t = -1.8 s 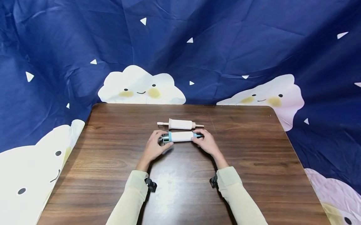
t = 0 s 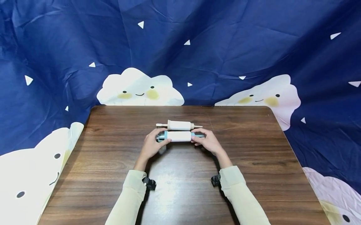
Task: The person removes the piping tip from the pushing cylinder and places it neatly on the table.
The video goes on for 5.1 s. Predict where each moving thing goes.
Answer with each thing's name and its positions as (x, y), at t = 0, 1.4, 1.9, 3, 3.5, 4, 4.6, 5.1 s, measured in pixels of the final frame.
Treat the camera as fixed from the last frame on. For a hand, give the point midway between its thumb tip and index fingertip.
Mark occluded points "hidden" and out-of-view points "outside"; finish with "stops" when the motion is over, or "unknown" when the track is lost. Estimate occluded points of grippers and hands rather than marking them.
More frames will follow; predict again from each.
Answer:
teal screw ring: (193, 136) (196, 130) stops
teal piping tip: (199, 136) (205, 131) stops
right hand: (195, 135) (199, 129) (200, 130) (202, 129) stops

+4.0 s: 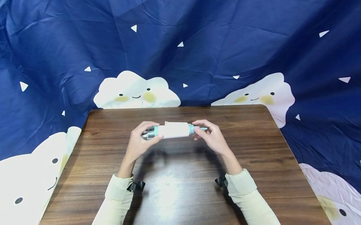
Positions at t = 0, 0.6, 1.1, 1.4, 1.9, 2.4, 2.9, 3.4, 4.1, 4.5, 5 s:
white piping cylinder with teal plunger: (169, 131) (168, 131) (168, 131) (169, 131) (170, 131) (170, 132) (169, 132) (169, 132) (161, 131) (153, 131) (146, 133)
teal screw ring: (191, 129) (191, 129) (191, 129) (192, 129) (193, 129) (193, 129) (193, 129) (193, 130) (199, 130) (204, 129) (209, 129)
teal piping tip: (201, 129) (200, 129) (200, 130) (200, 130) (201, 129) (202, 130) (202, 130) (201, 131) (206, 132) (211, 131) (216, 131)
left hand: (165, 131) (165, 130) (165, 131) (165, 131) (167, 131) (167, 130) (166, 131) (165, 131) (158, 130) (150, 130) (143, 133)
right hand: (198, 126) (197, 128) (197, 128) (197, 128) (197, 128) (198, 129) (197, 130) (197, 131) (204, 130) (209, 128) (214, 128)

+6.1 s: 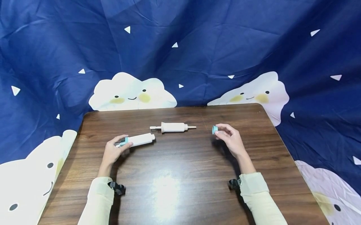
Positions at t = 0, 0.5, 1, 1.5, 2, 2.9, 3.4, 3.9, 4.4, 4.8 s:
teal screw ring: (215, 130) (216, 132) (215, 133) (215, 133) (213, 131) (203, 127) (195, 128) (188, 130) (184, 134) (183, 134)
left hand: (134, 139) (134, 139) (135, 140) (132, 137) (136, 134) (158, 132) (167, 131) (178, 134) (183, 136) (184, 136)
right hand: (220, 129) (221, 131) (221, 132) (220, 131) (218, 130) (208, 125) (200, 127) (193, 130) (189, 133) (188, 133)

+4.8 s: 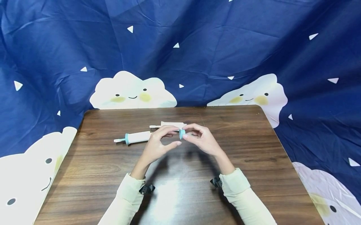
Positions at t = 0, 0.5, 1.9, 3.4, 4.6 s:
teal piping tip: hidden hidden (186, 132) (184, 131) (175, 134)

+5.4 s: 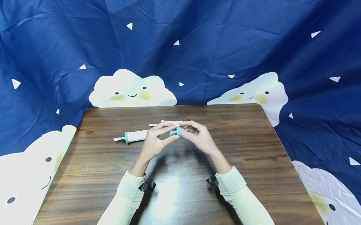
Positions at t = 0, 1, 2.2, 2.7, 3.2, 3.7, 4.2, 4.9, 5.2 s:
teal screw ring: (179, 131) (180, 132) (194, 129) (201, 131) (207, 134) (213, 138) (217, 141) (221, 144) (222, 145)
teal piping tip: (174, 133) (172, 132) (159, 132) (150, 135) (140, 138) (134, 143) (129, 147) (125, 150) (125, 151)
left hand: (181, 132) (178, 133) (163, 132) (153, 134) (143, 137) (136, 142) (130, 147) (126, 150) (126, 151)
right hand: (184, 130) (185, 130) (200, 128) (206, 129) (212, 132) (218, 136) (221, 140) (225, 143) (225, 143)

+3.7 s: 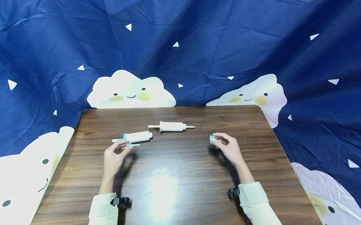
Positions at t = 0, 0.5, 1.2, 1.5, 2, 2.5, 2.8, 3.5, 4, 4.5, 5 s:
teal screw ring: (212, 139) (216, 143) (221, 146) stops
teal piping tip: (133, 145) (127, 149) (123, 152) stops
left hand: (135, 144) (128, 148) (124, 152) (124, 153) (125, 153) (124, 153) (123, 151) (125, 141) (140, 134) (154, 129) (162, 125)
right hand: (217, 138) (220, 141) (224, 144) (224, 144) (225, 145) (224, 145) (225, 143) (225, 136) (214, 132) (203, 130) (194, 127)

